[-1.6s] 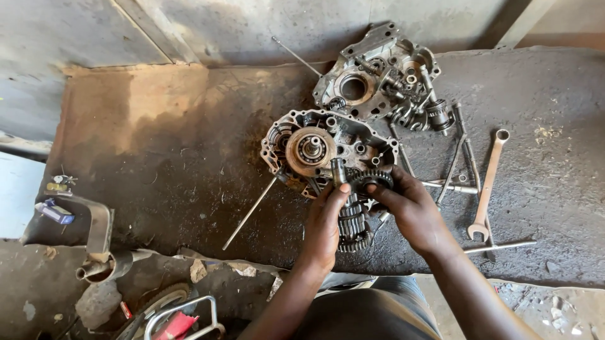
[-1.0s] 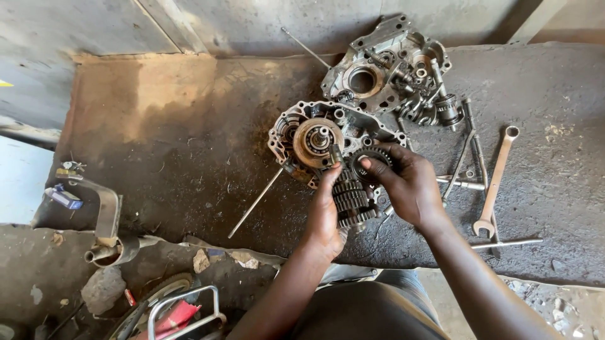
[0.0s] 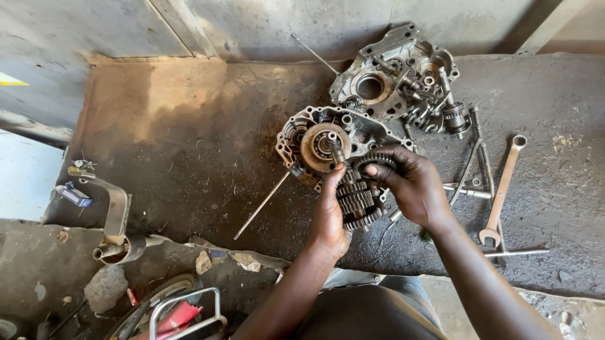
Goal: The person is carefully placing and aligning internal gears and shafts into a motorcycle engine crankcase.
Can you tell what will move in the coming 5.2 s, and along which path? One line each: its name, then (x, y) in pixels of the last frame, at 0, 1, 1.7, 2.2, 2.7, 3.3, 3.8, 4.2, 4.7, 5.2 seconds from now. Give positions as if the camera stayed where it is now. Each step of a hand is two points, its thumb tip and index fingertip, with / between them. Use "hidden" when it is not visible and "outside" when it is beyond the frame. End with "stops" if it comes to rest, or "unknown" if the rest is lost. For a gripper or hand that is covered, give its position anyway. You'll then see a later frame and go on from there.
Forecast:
shaft with stacked large gears: (354, 195) (303, 213) (310, 217) (310, 211) (304, 217) (316, 225) (328, 227) (333, 225) (358, 224) (377, 193)
large flat gear wheel: (376, 168) (461, 111) (418, 161) hidden hidden (411, 167) stops
long shaft with small gears: hidden (355, 171) (355, 171) (348, 170) (350, 166) (439, 136) (419, 140) (413, 145) (378, 148) (378, 148)
left hand: (338, 163)/(355, 167) (285, 190)/(311, 189) (295, 190)/(320, 192) (287, 186)/(313, 187) (282, 192)/(310, 192) (302, 196)/(332, 199) (313, 197)/(338, 206) (316, 198)/(345, 206) (335, 193)/(369, 184) (343, 174)/(370, 174)
right hand: (367, 168)/(366, 154) (462, 105)/(462, 101) (414, 155)/(412, 148) (343, 190)/(351, 158) (339, 188)/(347, 169) (426, 146)/(443, 127) (417, 148)/(427, 147) (425, 153)/(443, 135) (348, 263)/(350, 194) (368, 216)/(376, 175)

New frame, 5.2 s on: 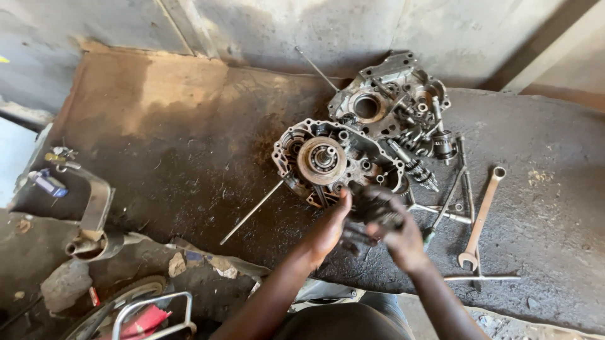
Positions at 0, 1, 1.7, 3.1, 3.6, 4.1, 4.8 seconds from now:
shaft with stacked large gears: (374, 208) (399, 178) (403, 182) (472, 180) (475, 180) (372, 180) (374, 180)
left hand: (346, 186)/(368, 188) (362, 191)/(354, 178) (374, 184)/(368, 174) (392, 209)/(397, 209) (397, 224)/(404, 218) (334, 214)/(325, 223) (314, 190)/(327, 208)
right hand: (364, 229)/(372, 190) (431, 165)/(401, 157) (436, 165)/(398, 163) (516, 167)/(492, 166) (524, 165)/(476, 158) (364, 158)/(357, 166) (365, 174)/(362, 170)

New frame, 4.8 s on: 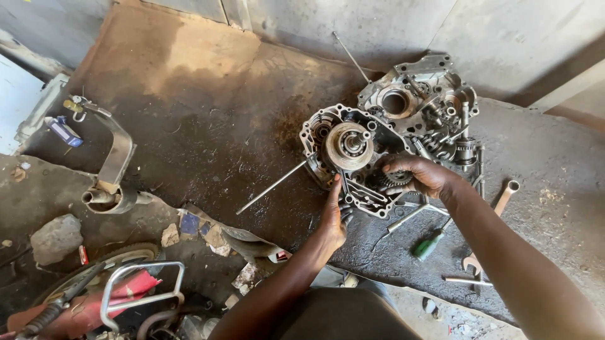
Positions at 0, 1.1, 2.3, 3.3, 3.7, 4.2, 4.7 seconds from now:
shaft with stacked large gears: (395, 174) (387, 174) (383, 153) hidden hidden (383, 156) (405, 165)
crankcase half with crankshaft: (361, 159) (358, 160) (349, 152) stops
left hand: (340, 174)/(345, 195) (323, 183)/(342, 196) (328, 160)/(352, 176) (337, 159)/(361, 174) (331, 158)/(358, 173) (331, 163)/(355, 176) (335, 170)/(361, 175)
right hand: (389, 167)/(383, 163) (379, 158)/(379, 165) (363, 164)/(363, 140) (355, 159)/(369, 146) (357, 164)/(368, 146) (360, 168)/(363, 148) (360, 90)/(387, 54)

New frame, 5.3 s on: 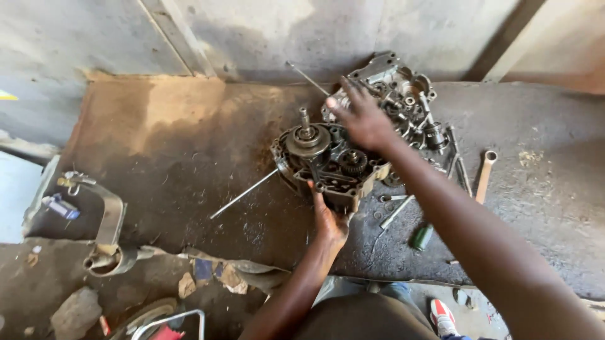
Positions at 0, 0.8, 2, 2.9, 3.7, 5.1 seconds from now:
long shaft with small gears: (422, 160) (422, 160) (422, 160) (422, 160) (420, 164) (433, 148)
crankcase half with crankshaft: (328, 163) (330, 163) (330, 161) (336, 166) (339, 170) (343, 171)
left hand: (308, 177)/(336, 184) (314, 178)/(340, 184) (314, 177)/(339, 180) (342, 197)/(343, 197) (353, 208)/(349, 213) (375, 225)/(385, 244)
right hand: (328, 107)/(337, 80) (352, 153)/(364, 149) (364, 148)/(375, 169) (380, 146)/(381, 136) (429, 167)/(438, 153) (439, 140)/(427, 143)

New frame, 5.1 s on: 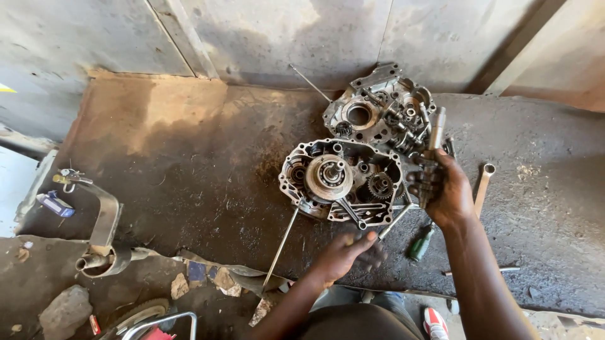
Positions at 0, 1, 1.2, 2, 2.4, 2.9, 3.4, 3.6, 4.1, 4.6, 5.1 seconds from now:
large flat gear wheel: hidden hidden hidden (383, 134) (394, 131) (404, 125) (414, 171) (416, 164) (411, 153) (433, 149) (387, 108)
long shaft with small gears: (431, 161) (372, 156) (369, 155) (368, 135) (385, 122) (416, 136) (423, 174) (426, 171) (419, 162) (444, 163) (371, 119)
left hand: (372, 235)/(381, 255) (374, 144)/(369, 136) (370, 144)/(363, 138) (367, 126)/(365, 126) (371, 111)/(382, 115) (287, 169)/(295, 167) (292, 161)/(288, 160) (288, 164)/(288, 162) (289, 162)/(290, 164) (276, 143)/(268, 139) (363, 89)/(350, 93)
right hand: (437, 153)/(426, 155) (395, 200)/(397, 180) (396, 195)/(405, 184) (381, 119)/(385, 111) (379, 119)/(392, 116) (401, 116)/(410, 129) (412, 164)/(415, 166) (417, 159)/(416, 163) (413, 147)/(410, 152) (437, 144)/(437, 149) (373, 97)/(369, 91)

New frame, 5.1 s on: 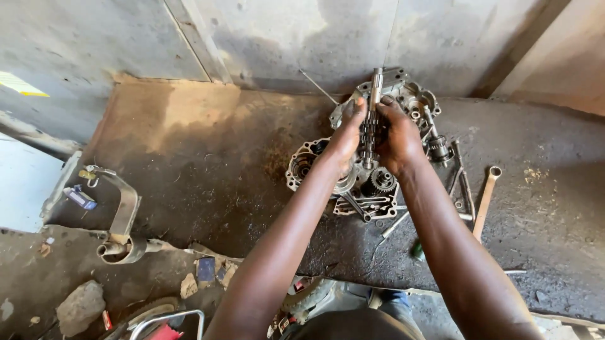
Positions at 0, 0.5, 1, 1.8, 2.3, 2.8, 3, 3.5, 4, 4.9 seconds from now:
large flat gear wheel: (388, 111) (384, 91) (377, 142) (382, 146) (382, 146) (409, 146) hidden hidden hidden (391, 145)
long shaft with small gears: (372, 121) (347, 116) (344, 114) (311, 131) (311, 142) (314, 151) stops
left hand: (364, 93)/(354, 98) (351, 92)/(360, 100) (354, 94)/(347, 97) (312, 113)/(315, 123) (308, 120)/(315, 129) (310, 134)/(318, 138) (306, 138)/(313, 140) (313, 137)/(317, 137) (313, 129)/(316, 131) (299, 132)/(321, 138)
right hand: (374, 101)/(372, 96) (389, 86)/(388, 73) (380, 134)/(381, 124) (381, 138)/(380, 129) (380, 139)/(378, 130) (417, 130)/(412, 125) (395, 173)/(397, 164) (386, 186)/(388, 175) (357, 165)/(357, 158) (397, 147)/(398, 138)

